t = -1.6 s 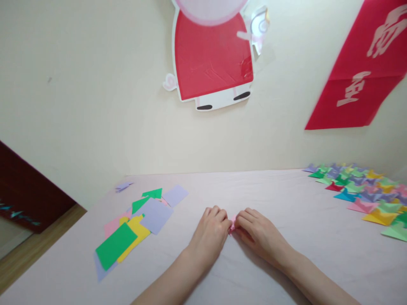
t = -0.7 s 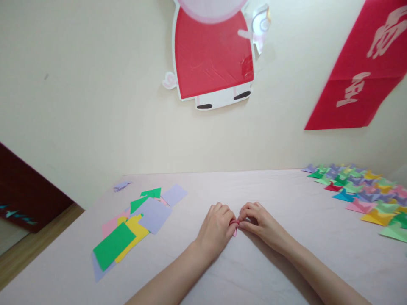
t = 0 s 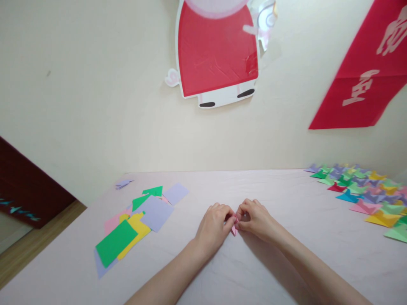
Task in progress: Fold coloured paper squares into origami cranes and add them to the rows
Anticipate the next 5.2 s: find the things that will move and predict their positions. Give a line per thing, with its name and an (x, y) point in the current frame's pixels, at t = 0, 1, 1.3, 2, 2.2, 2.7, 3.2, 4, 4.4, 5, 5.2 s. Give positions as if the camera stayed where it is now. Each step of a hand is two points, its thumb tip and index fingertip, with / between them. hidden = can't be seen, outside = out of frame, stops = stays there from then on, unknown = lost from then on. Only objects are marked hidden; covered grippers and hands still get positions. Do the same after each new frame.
pink origami paper crane: (234, 226) (235, 226) (237, 226) (235, 210) (237, 210) (238, 213) (236, 214) (235, 215) (234, 219) (234, 219) (231, 220)
left hand: (233, 218)/(235, 223) (232, 215)/(235, 223) (239, 219)/(236, 222) (242, 211)/(244, 212) (244, 215)/(246, 216) (243, 211)/(244, 215) (238, 209)/(237, 217) (233, 213)/(233, 211) (242, 239)/(233, 216) (244, 244)/(232, 216) (240, 249)/(225, 220)
right hand: (239, 223)/(238, 222) (237, 219)/(241, 224) (237, 219)/(241, 224) (239, 209)/(240, 212) (239, 211)/(235, 210) (238, 208)/(234, 214) (238, 208)/(238, 214) (237, 209)/(239, 216) (237, 210)/(237, 214) (240, 210)/(233, 200) (239, 210)/(233, 199)

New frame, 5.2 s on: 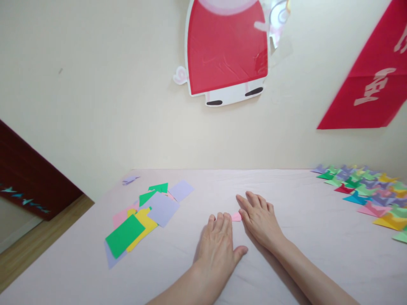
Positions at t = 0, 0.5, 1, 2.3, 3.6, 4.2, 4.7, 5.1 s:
left hand: (245, 246)/(230, 217) (254, 248)/(240, 216) (250, 250)/(238, 218) (234, 219)/(235, 218) (236, 217)/(235, 219) stops
right hand: (244, 208)/(238, 197) (245, 208)/(239, 197) (249, 204)/(244, 194) (241, 217)/(236, 219) (241, 214)/(241, 217) stops

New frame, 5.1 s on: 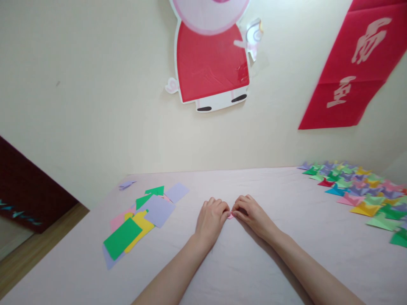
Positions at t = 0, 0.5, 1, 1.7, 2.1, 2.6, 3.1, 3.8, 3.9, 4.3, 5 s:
pink origami paper crane: (230, 216) (232, 215) (231, 215) (229, 215) (229, 214) (228, 214) (222, 204) (228, 204) stops
left hand: (232, 212)/(228, 215) (232, 213)/(229, 215) (230, 217)/(228, 217) (229, 212)/(227, 216) (227, 210)/(226, 214) (227, 209)/(227, 214) (222, 203)/(221, 209) (229, 206)/(229, 211) stops
right hand: (233, 210)/(233, 216) (238, 210)/(236, 213) (236, 212)/(236, 217) (232, 211)/(234, 215) (234, 208)/(236, 215) (232, 209)/(234, 214) (242, 200)/(243, 206) (231, 202)/(230, 203) (230, 203)/(229, 206) (230, 204)/(231, 208) (231, 205)/(233, 209)

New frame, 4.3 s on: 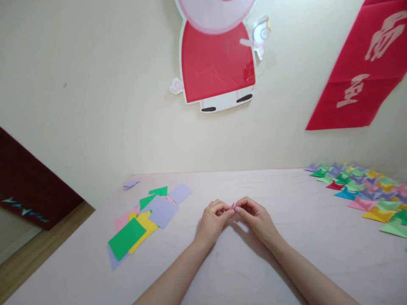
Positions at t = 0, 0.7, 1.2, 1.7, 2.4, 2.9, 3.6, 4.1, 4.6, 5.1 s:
pink origami paper crane: (233, 208) (234, 209) (231, 209) (230, 208) (232, 208) (233, 208) (233, 210) (236, 207) (237, 211) (242, 214)
right hand: (235, 207)/(236, 210) (236, 207)/(238, 212) (234, 208)/(236, 211) (230, 210)/(233, 215) (233, 208)/(236, 214) (232, 210)/(234, 212) (234, 208)/(236, 216) (236, 204)/(241, 215) (238, 204)/(239, 211) (244, 200)/(241, 202)

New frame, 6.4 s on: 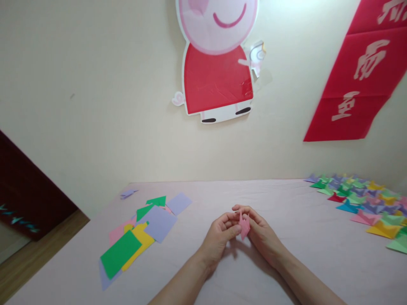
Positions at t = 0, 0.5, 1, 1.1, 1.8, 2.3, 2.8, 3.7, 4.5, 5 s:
pink origami paper crane: (244, 225) (239, 221) (236, 221) (236, 221) (237, 222) (236, 222) (234, 223) (242, 228) (232, 219) (235, 221)
left hand: (244, 226)/(244, 219) (236, 221)/(235, 220) (235, 219)/(235, 218) (234, 220)/(235, 219) (236, 221)/(236, 222) (233, 220)/(232, 225) (234, 222)/(233, 225) (237, 222)/(238, 229) (231, 211)/(227, 222) (232, 214)/(230, 224)
right hand: (243, 216)/(240, 218) (238, 218)/(243, 227) (238, 217)/(241, 222) (238, 217)/(240, 222) (237, 220)/(238, 222) (236, 221)/(234, 225) (237, 221)/(235, 227) (237, 218)/(242, 227) (240, 221)/(236, 219) (237, 218)/(238, 223)

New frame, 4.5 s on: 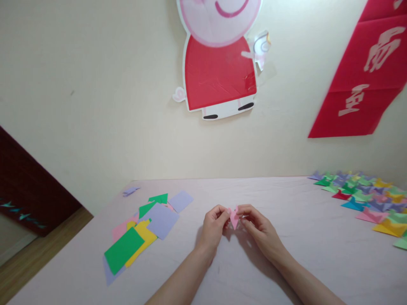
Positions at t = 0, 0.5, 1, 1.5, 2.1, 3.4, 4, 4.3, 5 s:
pink origami paper crane: (234, 217) (237, 219) (239, 216) (237, 214) (239, 218) (242, 224) (239, 216) (240, 215) (237, 220)
left hand: (233, 209)/(229, 219) (235, 212)/(233, 221) (239, 216)/(237, 222) (238, 216)/(237, 219) (237, 218)/(228, 215) (244, 228)/(240, 234) (241, 220)/(236, 227) (239, 215)/(238, 225) (238, 221)/(239, 228)
right hand: (242, 218)/(239, 216) (240, 216)/(240, 220) (241, 215)/(245, 208) (240, 215)/(241, 220) (238, 216)/(239, 217) (242, 213)/(249, 228) (244, 214)/(243, 218) (242, 216)/(243, 218) (241, 218)/(239, 222)

